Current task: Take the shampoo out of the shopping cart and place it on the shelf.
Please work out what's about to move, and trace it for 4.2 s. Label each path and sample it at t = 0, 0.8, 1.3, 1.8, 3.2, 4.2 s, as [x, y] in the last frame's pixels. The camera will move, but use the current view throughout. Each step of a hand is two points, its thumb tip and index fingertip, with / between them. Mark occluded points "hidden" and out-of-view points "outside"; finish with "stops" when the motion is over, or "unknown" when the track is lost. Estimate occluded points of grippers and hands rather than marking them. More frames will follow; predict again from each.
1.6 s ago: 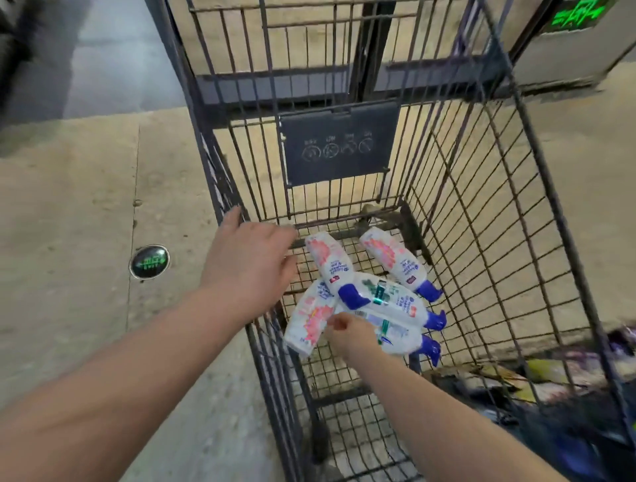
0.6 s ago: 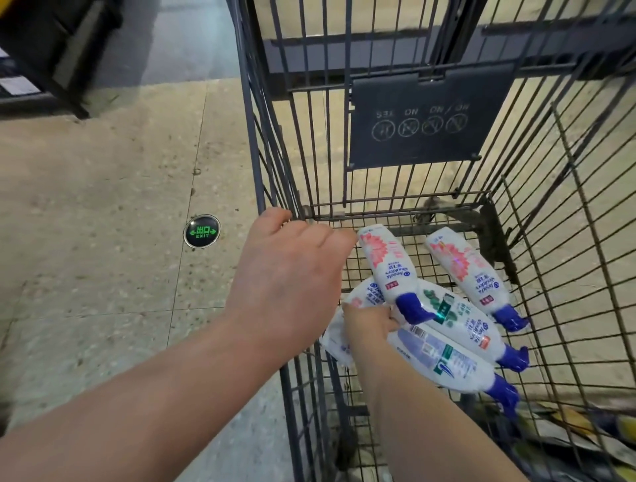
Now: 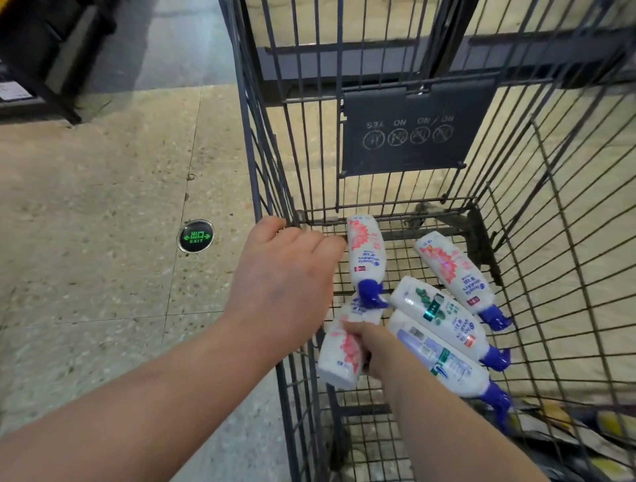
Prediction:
left hand: [316, 267]/[327, 259] outside unknown

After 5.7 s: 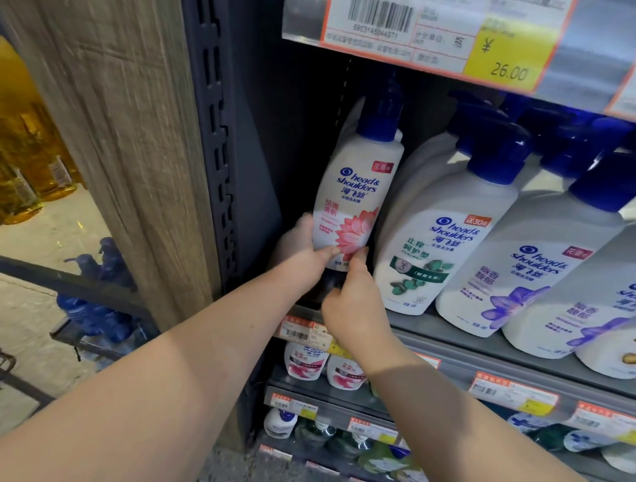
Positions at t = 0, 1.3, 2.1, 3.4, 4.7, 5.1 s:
left hand: [340, 251]/[325, 224] [96, 446]/[103, 400] unknown
right hand: [334, 288]/[356, 236] [327, 462]/[301, 382] outside outside unknown

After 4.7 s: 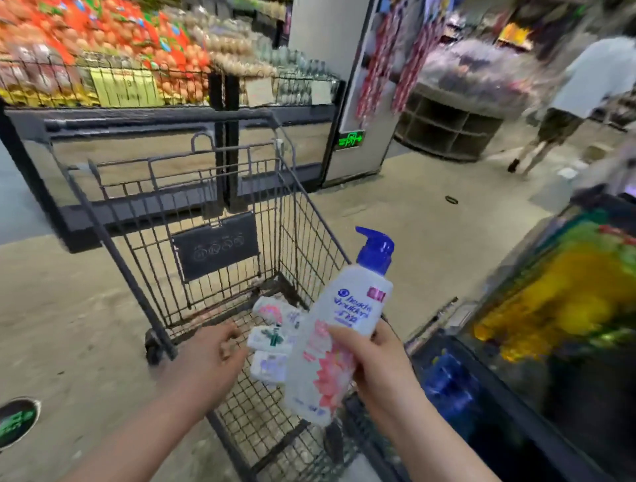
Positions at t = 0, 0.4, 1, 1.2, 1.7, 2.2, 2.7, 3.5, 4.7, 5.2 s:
white pump shampoo bottle with pink flower: [338, 333] outside outside outside outside outside outside outside stops
left hand: [253, 340]/[244, 325] outside outside outside outside outside outside outside [287, 397]/[279, 369] [266, 313]/[260, 305]
right hand: [323, 337]/[327, 320] outside outside outside outside outside outside outside [327, 398]/[321, 371] [290, 315]/[285, 312]

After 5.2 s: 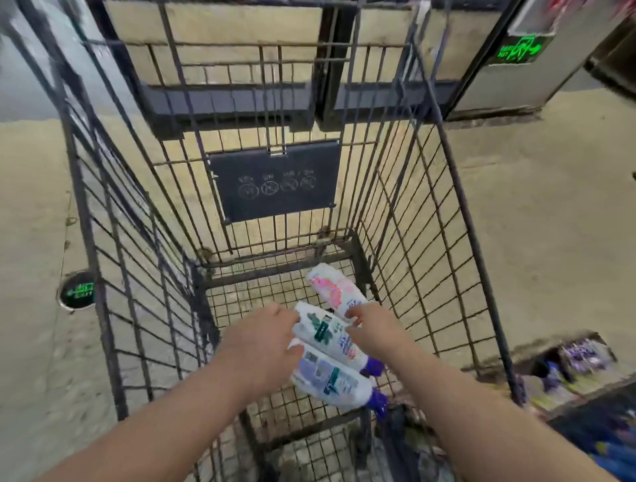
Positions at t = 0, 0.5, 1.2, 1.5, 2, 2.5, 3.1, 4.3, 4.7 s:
white pump shampoo bottle with pink flower: [338, 291] [333, 288] [325, 304] [323, 294] [357, 392] hidden hidden hidden hidden
left hand: [307, 332]/[304, 309] [299, 286]/[292, 266] [295, 293]/[289, 275] [299, 310]/[287, 272] [292, 369]/[297, 311] unknown
right hand: [348, 323]/[342, 312] [334, 290]/[345, 281] [325, 318]/[332, 300] [325, 304]/[323, 285] [370, 414]/[383, 354] unknown

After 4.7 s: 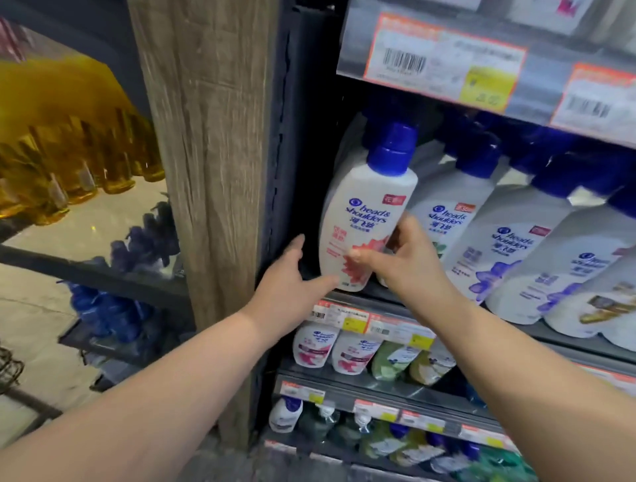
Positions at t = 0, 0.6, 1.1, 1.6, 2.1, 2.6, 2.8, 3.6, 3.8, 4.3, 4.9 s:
white pump shampoo bottle with pink flower: [365, 217] [362, 214] [362, 205] [366, 194] [363, 201] stops
left hand: [340, 274]/[301, 227] [350, 264]/[324, 231] [351, 251]/[338, 230] [354, 237]/[337, 220] [356, 253]/[333, 231] outside/[117, 444] unknown
right hand: [350, 254]/[364, 215] [355, 254]/[367, 256] [362, 276]/[348, 262] [361, 267]/[350, 238] [382, 286]/[373, 251] [360, 444]/[337, 373] outside/[110, 456] unknown

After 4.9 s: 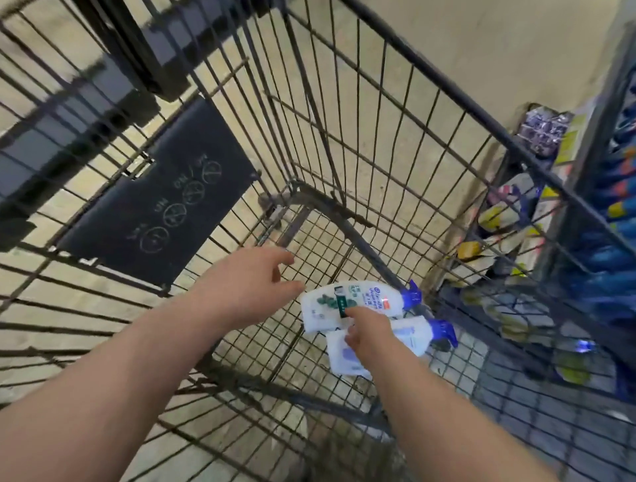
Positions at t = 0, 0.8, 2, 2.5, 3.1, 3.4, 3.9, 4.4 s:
white pump shampoo bottle with green leaves: [354, 303] [345, 285] hidden hidden hidden hidden hidden hidden
left hand: [308, 275]/[299, 250] [304, 251]/[293, 231] outside/[589, 338] unknown
right hand: [345, 313]/[348, 314] [330, 275]/[335, 292] unknown

